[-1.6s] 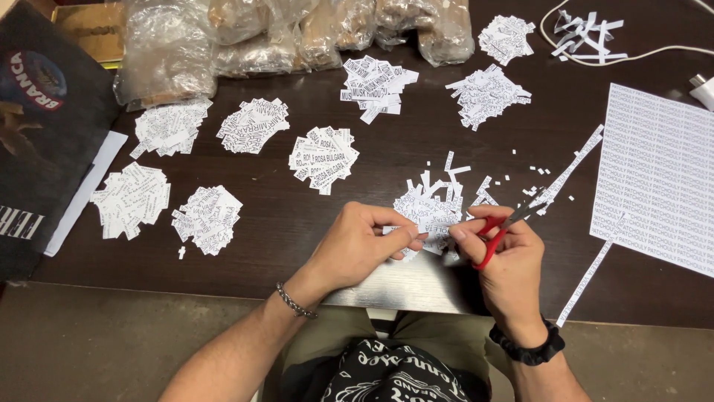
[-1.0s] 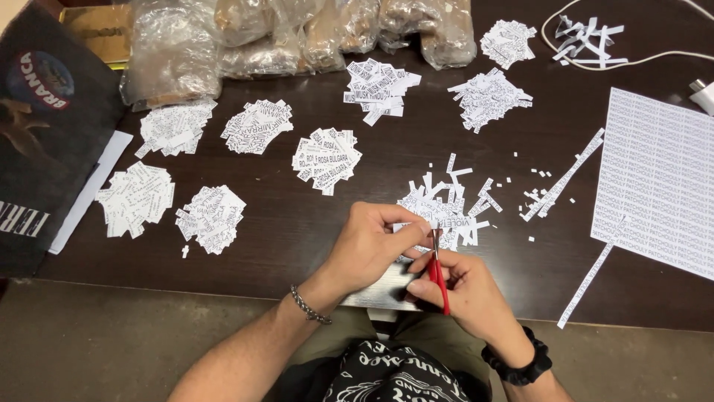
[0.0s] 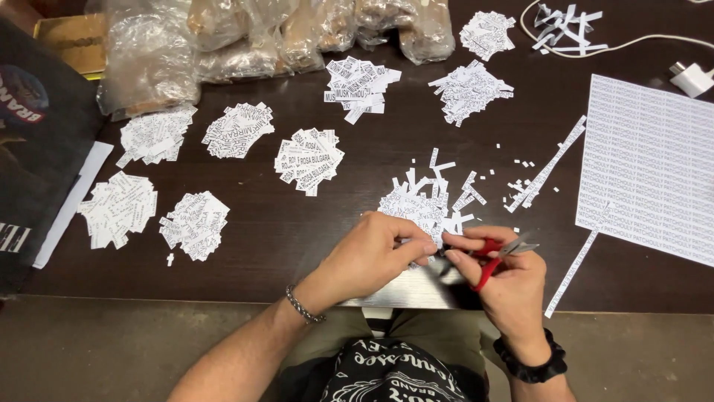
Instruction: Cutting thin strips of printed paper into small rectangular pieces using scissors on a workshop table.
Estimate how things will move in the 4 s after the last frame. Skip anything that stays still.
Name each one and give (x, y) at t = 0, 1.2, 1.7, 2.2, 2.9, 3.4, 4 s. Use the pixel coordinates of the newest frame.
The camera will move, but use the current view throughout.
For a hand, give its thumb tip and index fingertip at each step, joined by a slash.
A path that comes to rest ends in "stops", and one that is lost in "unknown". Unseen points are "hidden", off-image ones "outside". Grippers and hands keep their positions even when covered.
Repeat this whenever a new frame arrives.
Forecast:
red-handled scissors: (499, 255) (465, 288) (458, 286) (548, 248) (675, 255) outside (617, 336)
short printed paper strips: (430, 248) (421, 266) (423, 263) (519, 217) hidden hidden hidden
single long printed paper strip: (571, 271) (571, 271) (571, 271) (571, 271) (571, 271) (571, 271) (589, 273)
left hand: (432, 244)/(434, 260) (426, 276)/(420, 277) (427, 263)/(416, 268) (528, 218)/(526, 222) (426, 193)/(409, 184) (471, 248)/(476, 202) (535, 212)/(559, 209)
right hand: (449, 258)/(464, 236) (443, 327)/(440, 307) (435, 320)/(436, 302) (517, 276)/(516, 266) (652, 278)/(612, 257) (709, 272)/(651, 253) (566, 347)/(596, 291)

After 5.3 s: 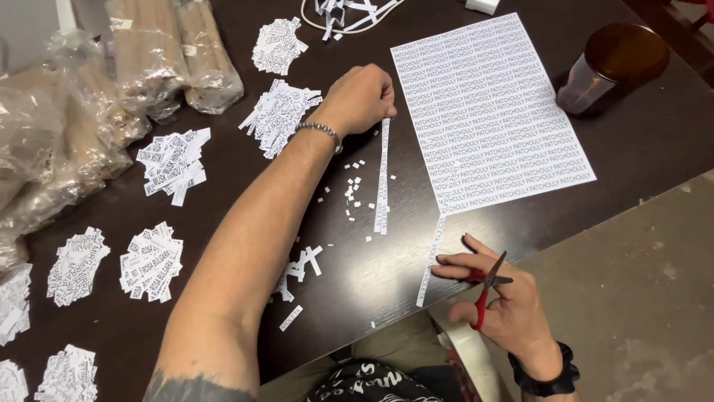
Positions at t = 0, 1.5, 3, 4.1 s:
red-handled scissors: (486, 285) (416, 224) (357, 245) (416, 222)
bunch of long printed paper strips: (384, 173) (357, 237) (318, 271) (329, 273)
single long printed paper strip: (432, 259) (315, 372) stops
left hand: (392, 106)/(385, 116) (340, 237)/(322, 191) (299, 233)/(302, 222) (316, 276)/(332, 275)
right hand: (450, 318)/(449, 259) (357, 231)/(382, 212) (301, 250)/(324, 230) (357, 250)/(375, 214)

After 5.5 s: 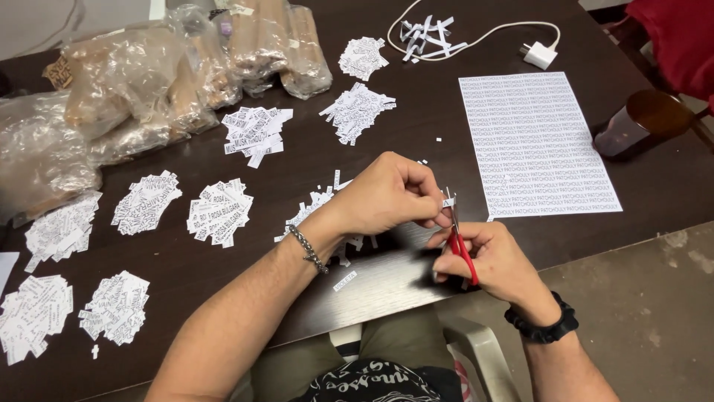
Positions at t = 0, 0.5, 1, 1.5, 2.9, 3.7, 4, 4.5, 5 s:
red-handled scissors: (457, 240) (500, 201) (466, 218) (407, 252) (327, 169) (338, 195) (362, 192) (330, 257) (356, 212)
bunch of long printed paper strips: (437, 207) (441, 213) (410, 193) (397, 213) (273, 222) (286, 225) (275, 232) (300, 236) (305, 238)
left hand: (439, 210)/(443, 216) (435, 215)/(438, 224) (397, 199)/(403, 204) (387, 221)/(391, 228) (268, 224)/(277, 233) (280, 231)/(290, 237) (270, 227)/(282, 226) (290, 236)/(300, 236) (286, 244)/(299, 246)
right hand: (428, 269)/(432, 262) (448, 210)/(464, 186) (441, 225)/(432, 216) (383, 276)/(385, 269) (297, 206)/(299, 169) (305, 215)/(314, 190) (329, 220)/(339, 202) (310, 290)/(310, 272) (314, 234)/(325, 209)

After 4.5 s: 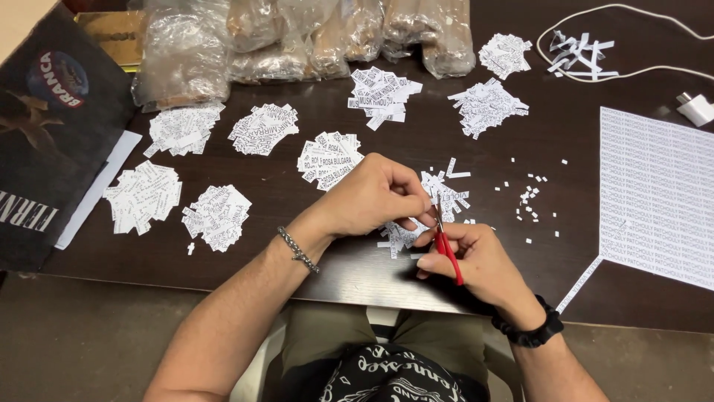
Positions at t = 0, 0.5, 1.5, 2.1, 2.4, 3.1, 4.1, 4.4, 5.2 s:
red-handled scissors: (443, 240) (490, 206) (425, 245) (448, 222) (472, 206) (497, 201) (449, 227) (476, 211) (506, 199)
bunch of long printed paper strips: (433, 210) (431, 214) (418, 205) (404, 212) (423, 212) (402, 204) (400, 208) (424, 213) (400, 206)
left hand: (424, 207)/(431, 210) (417, 214)/(425, 219) (413, 205)/(421, 204) (411, 205)/(417, 209) (412, 212)/(418, 223) (404, 206)/(415, 211) (412, 205)/(418, 205) (416, 212)/(422, 218) (400, 206)/(401, 198)
right hand: (416, 264)/(414, 248) (440, 213)/(453, 193) (395, 268)/(396, 251) (400, 231)/(411, 234) (426, 214)/(442, 186) (449, 204)/(467, 185) (413, 239)/(418, 226) (430, 215)/(448, 188) (458, 199)/(477, 188)

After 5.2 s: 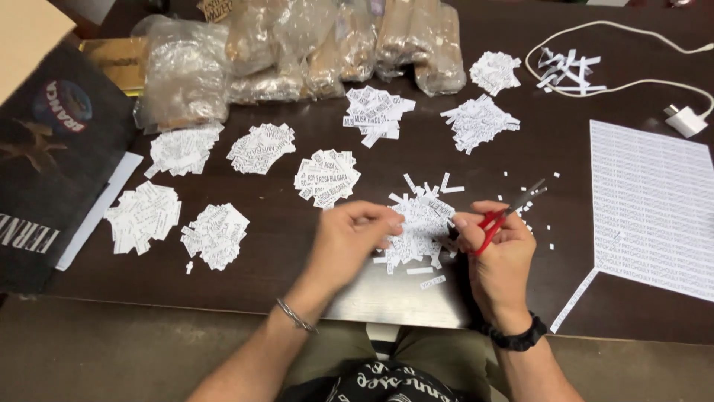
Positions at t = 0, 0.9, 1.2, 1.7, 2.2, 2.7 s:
red-handled scissors: (502, 216) (462, 275) (470, 271) (560, 256) (651, 271) (695, 380)
bunch of long printed paper strips: (397, 223) (427, 249) (436, 249) (535, 223) hidden hidden
single long printed paper strip: (573, 300) (573, 300) (573, 300) (573, 300) (573, 300) (597, 289)
left hand: (398, 224)/(398, 215) (428, 247)/(431, 249) (446, 254)/(449, 258) (544, 224)/(543, 228) (457, 209)/(438, 217) (553, 325)/(575, 321)
right hand: (455, 216)/(474, 204) (444, 313)/(439, 290) (452, 302)/(452, 286) (533, 280)/(529, 269) (628, 293)/(607, 269) (667, 374)/(627, 356)

